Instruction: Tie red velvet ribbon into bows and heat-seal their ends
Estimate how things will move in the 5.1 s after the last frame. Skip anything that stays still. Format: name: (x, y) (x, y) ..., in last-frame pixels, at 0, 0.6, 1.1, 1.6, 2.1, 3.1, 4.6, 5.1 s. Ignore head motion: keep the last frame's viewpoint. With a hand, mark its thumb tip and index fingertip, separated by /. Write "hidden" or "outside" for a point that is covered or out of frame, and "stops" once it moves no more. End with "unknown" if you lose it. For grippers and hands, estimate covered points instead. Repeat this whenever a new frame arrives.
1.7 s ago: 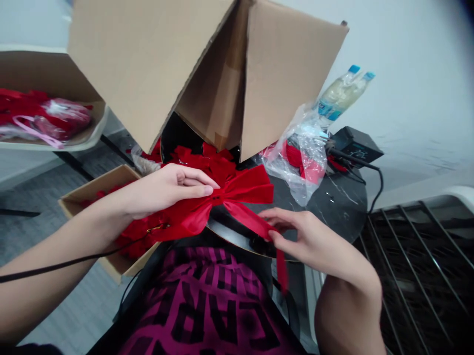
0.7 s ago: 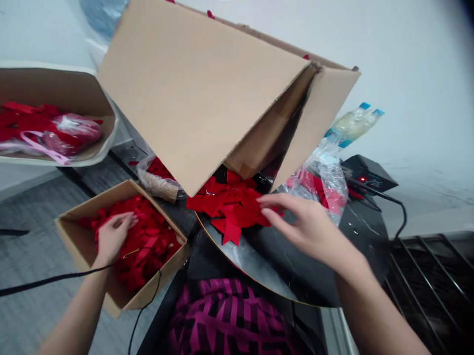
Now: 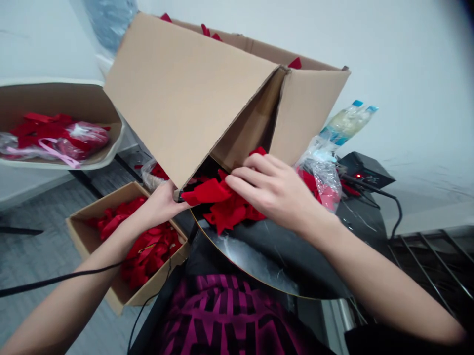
red velvet bow: (233, 187) (269, 203) (295, 214) (293, 209) (293, 212) (300, 210) (304, 214) (304, 214)
short red velvet strip: hidden hidden (304, 174) (304, 178) (309, 179) (311, 186) (323, 191) (312, 200)
left hand: (201, 199)/(196, 177) (251, 194)/(248, 194) (295, 220)/(294, 219) (300, 210)/(296, 215) (295, 216)/(300, 210) (302, 200)/(301, 199) (303, 196)/(283, 193) (312, 206)/(307, 197)

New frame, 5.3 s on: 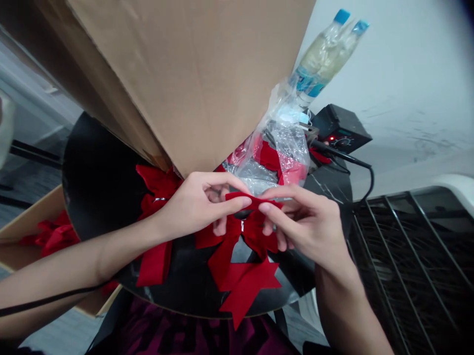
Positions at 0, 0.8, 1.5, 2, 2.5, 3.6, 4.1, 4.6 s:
red velvet bow: (242, 227) (242, 227) (261, 233) (261, 232) (264, 219) (262, 213) (261, 213) (260, 219)
short red velvet strip: (253, 201) (256, 207) (268, 234) (264, 227) (264, 219) (261, 211) (260, 210) (260, 220)
left hand: (254, 204)/(253, 199) (252, 209)/(252, 200) (261, 235)/(263, 222) (262, 239)/(253, 229) (259, 219)/(259, 207) (255, 211)/(253, 200) (256, 212)/(253, 197) (256, 227)/(247, 210)
right hand: (264, 211)/(261, 196) (262, 211)/(259, 194) (279, 255)/(278, 248) (268, 236)/(274, 231) (270, 231)/(275, 230) (271, 218)/(279, 232) (271, 217)/(281, 230) (269, 223)/(280, 232)

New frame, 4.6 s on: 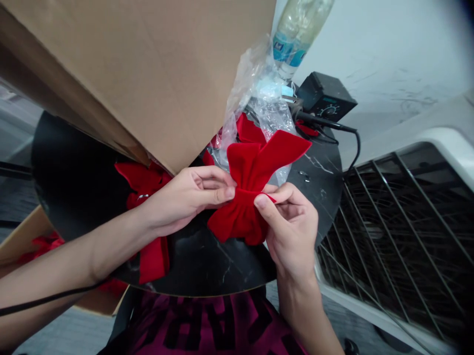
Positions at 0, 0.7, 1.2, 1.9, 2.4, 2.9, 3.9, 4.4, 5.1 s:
red velvet bow: (246, 195) (248, 200) (239, 212) (225, 184) (234, 204) (234, 205) (230, 220) (230, 227) (233, 203)
short red velvet strip: (247, 196) (248, 201) (237, 206) (222, 177) (245, 199) (233, 197) (231, 218) (230, 225) (237, 205)
left hand: (243, 203)/(232, 188) (243, 211)/(228, 190) (244, 216)/(234, 212) (230, 189)/(215, 180) (244, 206)/(227, 196) (240, 207)/(229, 208) (241, 231)/(245, 188) (246, 238)/(250, 192) (241, 209)/(241, 173)
right hand: (256, 197)/(268, 205) (261, 203)/(272, 208) (250, 244)/(250, 235) (249, 228)/(250, 218) (257, 206)/(254, 191) (287, 222)/(287, 201) (242, 221)/(235, 221) (238, 222)/(231, 226) (253, 218)/(246, 214)

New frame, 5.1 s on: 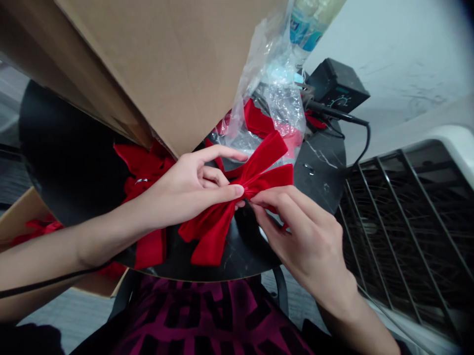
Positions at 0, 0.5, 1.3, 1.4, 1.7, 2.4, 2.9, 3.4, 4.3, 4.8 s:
red velvet bow: (241, 189) (239, 180) (245, 178) (242, 175) (237, 170) (233, 175) (230, 177) stops
short red velvet strip: (245, 192) (240, 183) (245, 182) (243, 180) (238, 176) (233, 181) stops
black soldering iron: (331, 112) (331, 112) (331, 112) (331, 112) (334, 107) (323, 176) (303, 175) (297, 181) (290, 183) (286, 184)
left hand: (250, 195)/(250, 159) (245, 179)/(241, 143) (247, 182)/(247, 180) unknown
right hand: (261, 206)/(254, 202) (240, 198)/(236, 192) (327, 129)/(323, 137) (318, 110)/(320, 115) (321, 94)/(313, 106) (335, 176)/(302, 192) (280, 182)/(285, 186) (262, 190)/(270, 186) unknown

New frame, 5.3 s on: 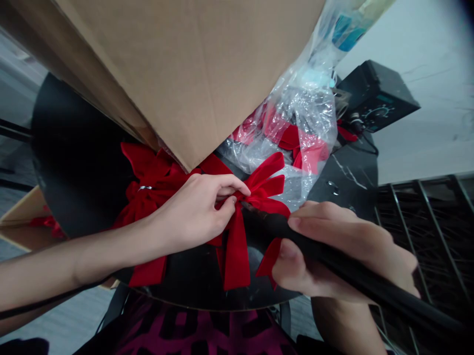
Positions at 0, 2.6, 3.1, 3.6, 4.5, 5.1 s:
red velvet bow: (241, 196) hidden outside hidden hidden hidden
red velvet bow: (145, 187) (145, 187) (145, 187) (159, 197) (423, 240) (263, 354)
black soldering iron: (330, 255) (375, 112) (370, 125) stops
right hand: (275, 231)/(284, 230) (349, 104)/(346, 112) (119, 221)/(145, 194) (141, 207)/(159, 192) unknown

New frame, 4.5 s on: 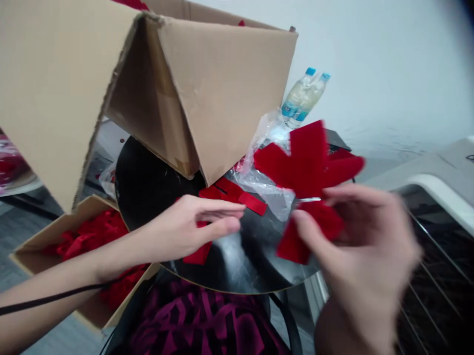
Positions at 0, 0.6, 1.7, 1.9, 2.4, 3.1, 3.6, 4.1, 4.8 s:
red velvet bow: (310, 198) (259, 303) (252, 275) (252, 275) (252, 275) (255, 277) (249, 221) (252, 217) (252, 217)
red velvet bow: (196, 237) (196, 237) (179, 210) (179, 212) (181, 196) (185, 202) stops
short red velvet strip: (253, 203) (253, 203) (249, 200) (254, 196) (277, 202) (313, 217) (302, 217) (275, 211) (268, 213)
left hand: (233, 220)/(240, 215) (247, 313)/(252, 308) (178, 218)/(190, 195) (181, 217)/(189, 209) (242, 193)/(251, 194) (272, 274)/(258, 253) (262, 228)/(266, 208) (269, 215)/(271, 207) (261, 211)/(267, 201)
right hand: (297, 214)/(322, 193) (267, 171)/(264, 164) (255, 204)/(250, 201) (260, 200)/(251, 194) (276, 202)/(273, 203) (305, 219)/(306, 213) (294, 221)/(300, 215) (276, 217)/(278, 211) (273, 214)/(270, 212)

